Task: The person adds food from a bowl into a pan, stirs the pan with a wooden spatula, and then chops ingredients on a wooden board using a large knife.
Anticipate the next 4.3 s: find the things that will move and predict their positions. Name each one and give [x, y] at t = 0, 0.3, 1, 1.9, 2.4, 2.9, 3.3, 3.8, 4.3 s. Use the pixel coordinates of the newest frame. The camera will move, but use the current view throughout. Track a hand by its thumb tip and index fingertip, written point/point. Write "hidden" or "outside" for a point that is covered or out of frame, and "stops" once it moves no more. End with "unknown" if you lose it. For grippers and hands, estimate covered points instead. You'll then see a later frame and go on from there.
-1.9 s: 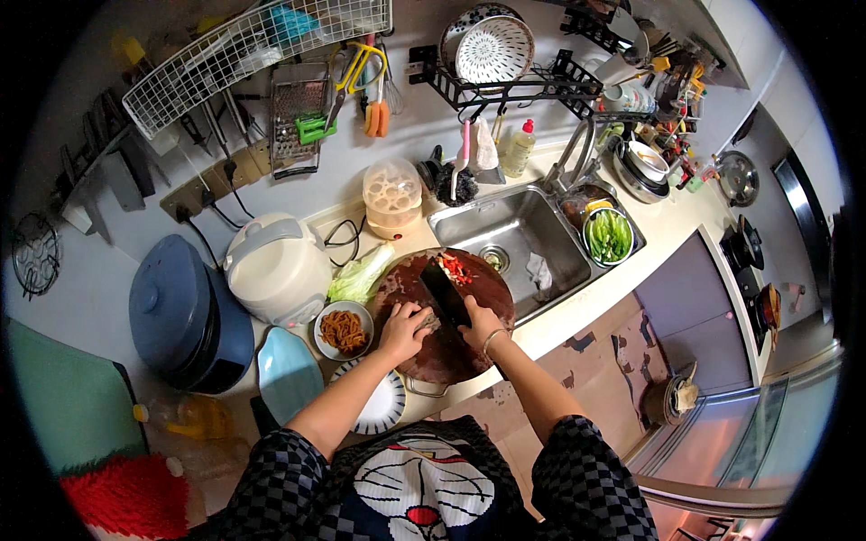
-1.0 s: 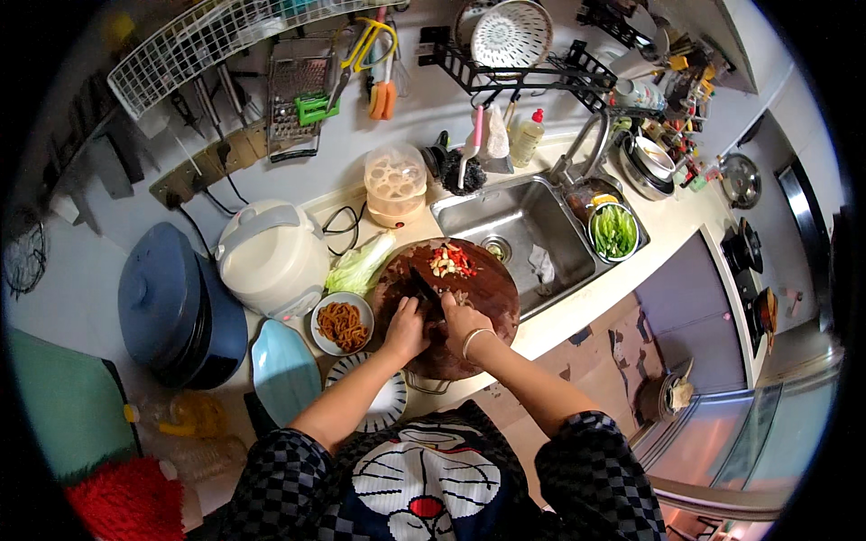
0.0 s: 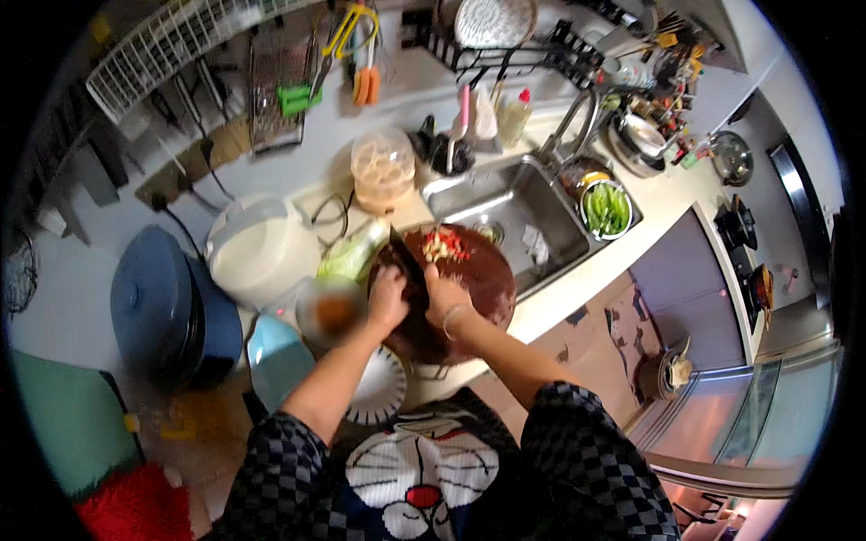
large dark cleaver: [409, 262] [434, 278] [451, 262] [425, 275] [433, 286] [432, 295] [444, 275] [435, 282] [433, 282]
long brown piece of dried meat: [394, 299] [408, 310] [410, 312] [405, 314] stops
left hand: [405, 298]/[408, 280] [423, 311]/[423, 289] [427, 312]/[421, 292] [419, 310]/[416, 292] [449, 261]/[432, 270] [446, 268]/[429, 275] [434, 297]/[421, 279] [424, 322]/[417, 297] [418, 323]/[414, 306]
right hand: [435, 305]/[437, 279] [459, 319]/[461, 288] [472, 301]/[478, 279] [457, 322]/[455, 290] [452, 321]/[450, 302] [453, 324]/[451, 304] [470, 309]/[473, 288] [462, 324]/[462, 302] [465, 323]/[464, 297]

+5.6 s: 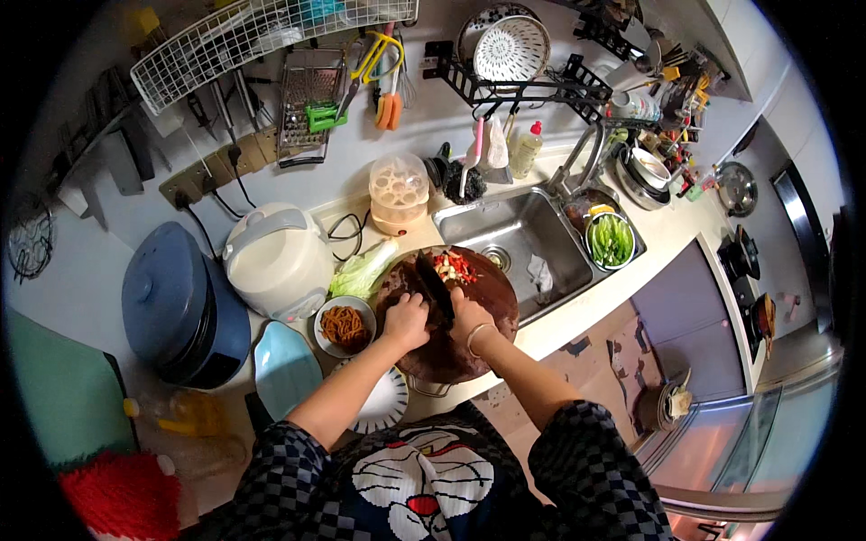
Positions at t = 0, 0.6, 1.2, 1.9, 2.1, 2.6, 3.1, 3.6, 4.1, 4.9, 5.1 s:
large dark cleaver: [434, 288] [443, 306] [429, 309] [445, 304] [446, 305] [435, 299] [442, 306] [441, 303] [450, 293] [434, 296] [427, 284]
long brown piece of dried meat: [410, 323] [406, 341] [406, 341] [414, 333] [414, 333] [412, 332] [409, 329] [409, 329] [418, 329] stops
left hand: [423, 325]/[421, 310] [444, 280]/[443, 284] [442, 271]/[435, 254] [420, 338]/[422, 316] [421, 341]/[422, 322] [423, 343]/[420, 331] [455, 272]/[451, 269] [450, 255]/[442, 247] [426, 335]/[427, 316] [428, 342]/[424, 331] [427, 338]/[423, 328]
right hand: [457, 326]/[460, 302] [454, 344]/[457, 319] [447, 338]/[447, 324] [468, 342]/[473, 318] [466, 345]/[473, 326] [456, 343]/[460, 315] [452, 346]/[455, 321] [455, 341]/[459, 320] [469, 335]/[478, 314] [456, 338]/[458, 313] [448, 332]/[450, 298]

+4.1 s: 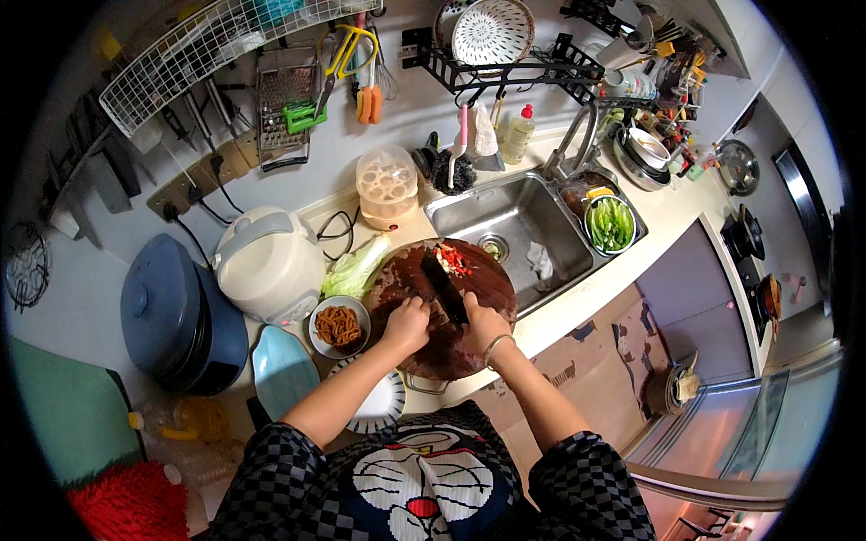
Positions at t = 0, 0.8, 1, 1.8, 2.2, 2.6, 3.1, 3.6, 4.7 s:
large dark cleaver: [444, 287] [428, 290] [421, 278] [440, 282] [428, 292] [449, 290] [440, 297] [443, 295] [432, 291]
right hand: [465, 328]/[473, 307] [452, 332]/[454, 307] [444, 326]/[445, 291] [461, 323]/[468, 301] [447, 335]/[452, 309] [465, 328]/[474, 306] [463, 336]/[467, 313] [463, 332]/[469, 307] [456, 332]/[459, 304]

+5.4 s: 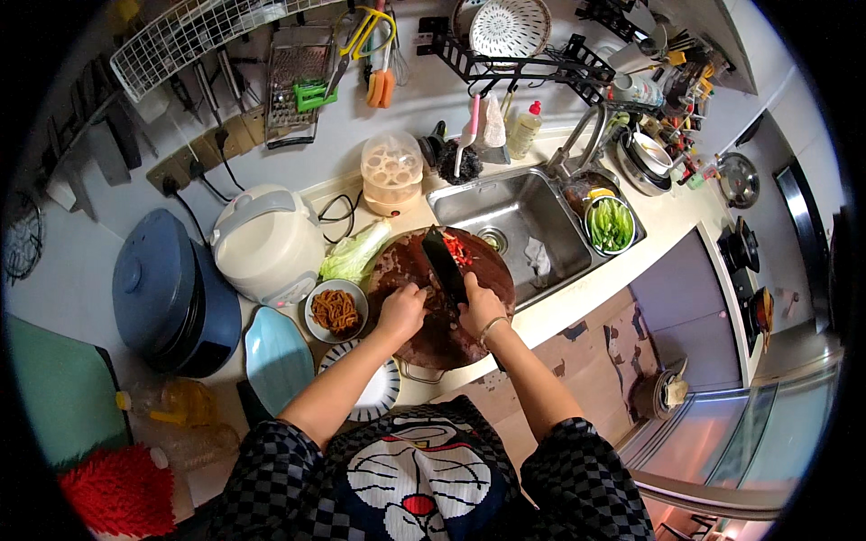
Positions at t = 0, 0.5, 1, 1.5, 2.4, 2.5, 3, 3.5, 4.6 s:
large dark cleaver: [444, 266] [432, 280] [420, 271] [438, 263] [434, 279] [430, 275] [423, 269] stops
left hand: [424, 313]/[423, 293] [420, 322]/[416, 311] [423, 323]/[419, 310] [419, 308]/[422, 291] [419, 321]/[416, 310] [418, 319]/[415, 308] [424, 326]/[417, 309] [415, 316]/[420, 291] [417, 318]/[412, 308]
right hand: [462, 308]/[471, 288] [455, 324]/[458, 298] [445, 318]/[447, 288] [453, 302]/[462, 282] [458, 320]/[460, 295] [453, 316]/[454, 292] [446, 316]/[449, 286] [443, 306]/[450, 283] [445, 313]/[447, 281]

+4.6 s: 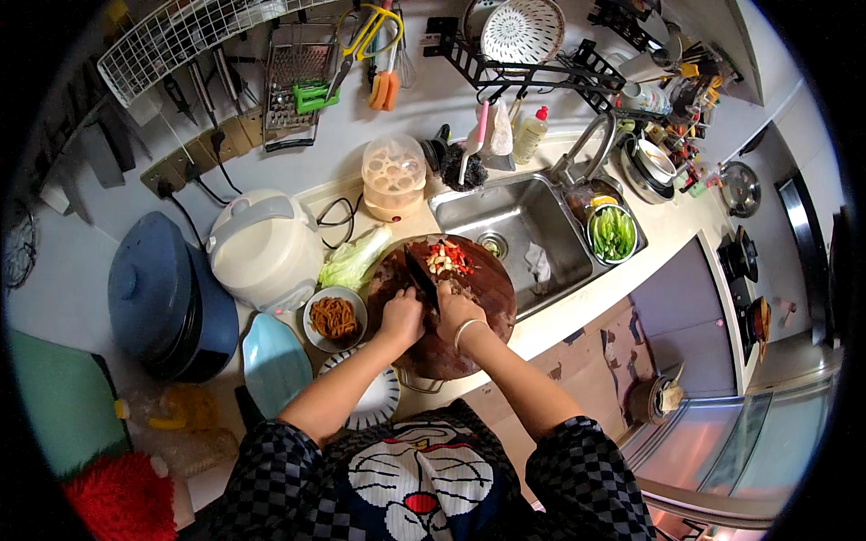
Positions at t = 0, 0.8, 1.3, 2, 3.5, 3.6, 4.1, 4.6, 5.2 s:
left hand: [415, 326]/[410, 316] [410, 324]/[411, 307] [411, 328]/[407, 314] [408, 318]/[409, 303] [412, 319]/[409, 304] [413, 312]/[412, 300] [408, 308]/[410, 304] [406, 311]/[406, 306] [406, 315]/[407, 298]

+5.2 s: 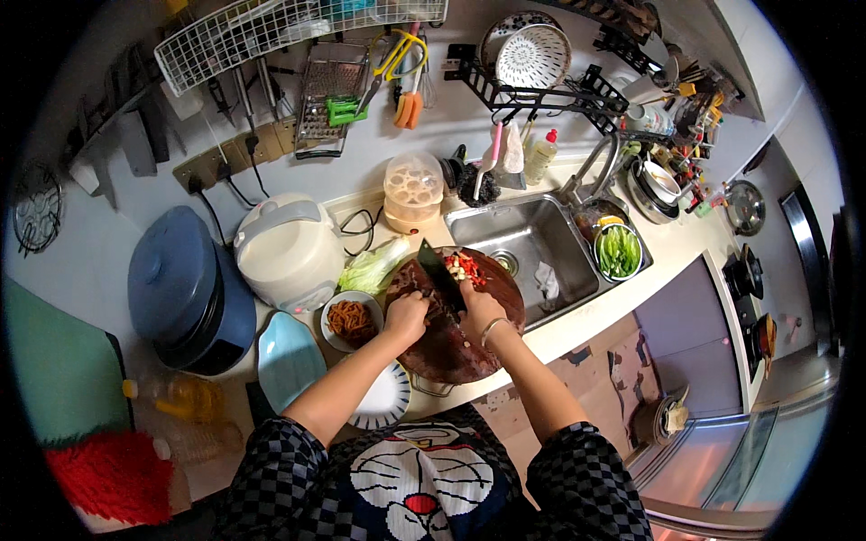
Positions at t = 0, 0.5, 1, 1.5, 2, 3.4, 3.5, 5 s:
large dark cleaver: [440, 275] [433, 288] [413, 276] [444, 278] [435, 287] [442, 291] stops
right hand: [462, 314]/[467, 290] [460, 328]/[459, 302] [436, 313]/[437, 300] [463, 317]/[469, 295] [460, 326]/[459, 298] [465, 328]/[467, 302] stops

